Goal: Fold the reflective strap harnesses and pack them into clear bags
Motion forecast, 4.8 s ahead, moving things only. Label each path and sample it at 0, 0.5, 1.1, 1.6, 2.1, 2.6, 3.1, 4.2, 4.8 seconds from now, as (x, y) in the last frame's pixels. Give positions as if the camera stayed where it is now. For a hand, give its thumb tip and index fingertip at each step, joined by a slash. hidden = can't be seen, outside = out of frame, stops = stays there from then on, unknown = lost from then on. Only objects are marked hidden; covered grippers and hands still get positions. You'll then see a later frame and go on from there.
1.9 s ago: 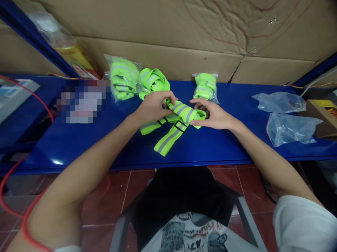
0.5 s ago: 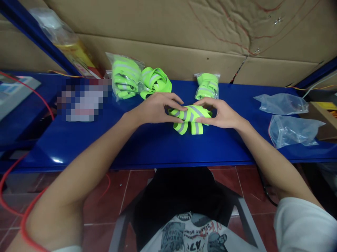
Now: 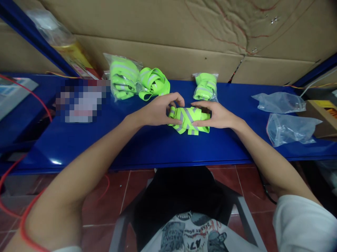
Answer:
neon green reflective strap harness: (189, 118) (190, 112) (191, 98) (194, 91) (185, 100) (181, 100) (183, 102) (180, 103) (171, 102)
clear plastic zip bag: (280, 102) (280, 102) (280, 102) (280, 102) (280, 102) (286, 103) (269, 90) (200, 90) (203, 97)
left hand: (182, 124)/(184, 108) (184, 121)/(182, 106) (189, 105)/(185, 98) (192, 103)/(190, 96) (194, 100)/(192, 98) (189, 99)/(182, 94) (191, 101)/(186, 97) (181, 99)/(181, 97) (167, 98)/(174, 95)
right hand: (193, 126)/(189, 107) (193, 122)/(192, 102) (191, 110)/(197, 91) (193, 105)/(202, 81) (189, 114)/(188, 94) (235, 90)/(244, 90) (231, 89)/(240, 82) (213, 89)/(216, 82) (215, 100)/(211, 97)

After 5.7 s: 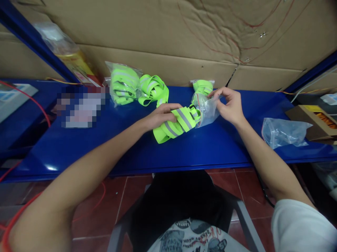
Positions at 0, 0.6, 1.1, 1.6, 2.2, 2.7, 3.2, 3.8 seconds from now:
neon green reflective strap harness: (178, 122) (179, 123) (177, 113) (181, 114) (189, 101) (192, 104) (189, 105) (187, 104)
clear plastic zip bag: (205, 110) (198, 114) (188, 84) (184, 82) (188, 89) (188, 97) (186, 99) (184, 100)
left hand: (178, 121)/(184, 116) (179, 124)/(186, 119) (178, 110)/(179, 104) (182, 107)/(181, 107) (184, 109)/(184, 111) (184, 115)/(186, 103) (186, 116)/(187, 109) (184, 114)/(185, 111)
right hand: (212, 98)/(211, 101) (203, 106)/(204, 98) (184, 128)/(183, 100) (180, 141)/(180, 98) (189, 115)/(191, 95) (193, 116)/(191, 100) (192, 119)/(188, 102) (192, 113)/(188, 103)

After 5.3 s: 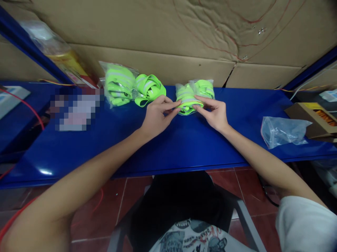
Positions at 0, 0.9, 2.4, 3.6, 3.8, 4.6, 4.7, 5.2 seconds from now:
left hand: (182, 109)/(182, 103) (183, 112)/(184, 103) (181, 107)/(180, 101) (175, 109)/(183, 109) (172, 109)/(179, 109) (180, 114)/(179, 115) (178, 114)/(180, 115) (178, 116)/(180, 117)
right hand: (192, 108)/(193, 97) (194, 107)/(194, 104) (187, 113)/(187, 103) (197, 112)/(189, 102) (195, 112)/(189, 104) (194, 116)/(191, 118) (193, 116)/(192, 120) (192, 120)/(187, 119)

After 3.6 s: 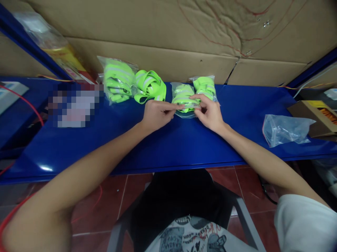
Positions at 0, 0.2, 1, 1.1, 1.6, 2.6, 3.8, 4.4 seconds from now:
left hand: (175, 106)/(183, 106) (172, 107)/(179, 106) (181, 112)/(179, 112) (179, 111)/(180, 113) (178, 114)/(180, 114) (181, 117)/(181, 116) (173, 115)/(176, 116) (174, 113)/(177, 114)
right hand: (197, 109)/(190, 99) (195, 109)/(189, 101) (194, 113)/(192, 116) (194, 114)/(192, 117) (192, 117)/(187, 117) (199, 116)/(193, 116) (198, 114)/(191, 112) (195, 109)/(194, 112)

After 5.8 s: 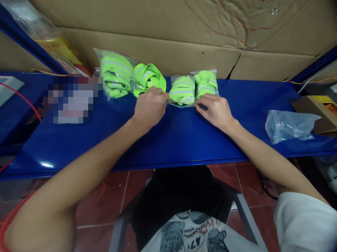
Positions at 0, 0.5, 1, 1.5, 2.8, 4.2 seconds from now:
neon green reflective strap harness: (182, 90) (182, 90) (184, 89) (190, 94) (182, 123) (184, 124)
clear plastic zip bag: (182, 92) (182, 92) (184, 90) (190, 94) (182, 121) (183, 122)
left hand: (164, 101)/(166, 105) (164, 101)/(165, 106) (169, 94)/(170, 96) (169, 87)/(167, 87) (178, 95)/(176, 99) (182, 94)/(179, 99)
right hand: (198, 104)/(194, 106) (197, 104)/(193, 105) (200, 99)/(195, 99) (210, 86)/(202, 82) (195, 95)/(195, 97) (195, 96)/(196, 97)

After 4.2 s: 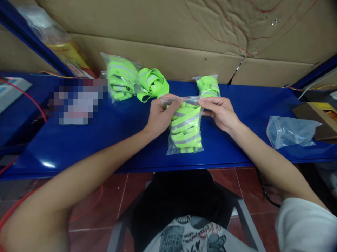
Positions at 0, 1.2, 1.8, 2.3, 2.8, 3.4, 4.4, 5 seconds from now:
neon green reflective strap harness: (186, 127) (188, 131) (189, 130) (192, 132) (194, 130) (193, 131) (193, 135) (192, 140)
clear plastic zip bag: (185, 126) (187, 129) (188, 129) (190, 130) (192, 128) (192, 130) (192, 134) (192, 139)
left hand: (185, 98)/(182, 103) (189, 102)/(186, 107) (180, 97)/(175, 111) (186, 101)/(178, 112) (184, 98)/(180, 108) (186, 98)/(180, 109) (190, 109)/(185, 111) (191, 109)/(186, 114)
right hand: (198, 101)/(199, 101) (193, 106)/(194, 106) (193, 106)/(195, 107) (191, 110)/(195, 108) (194, 106)/(198, 105) (195, 106)/(195, 106) (192, 111)/(194, 110) (190, 114)/(191, 113)

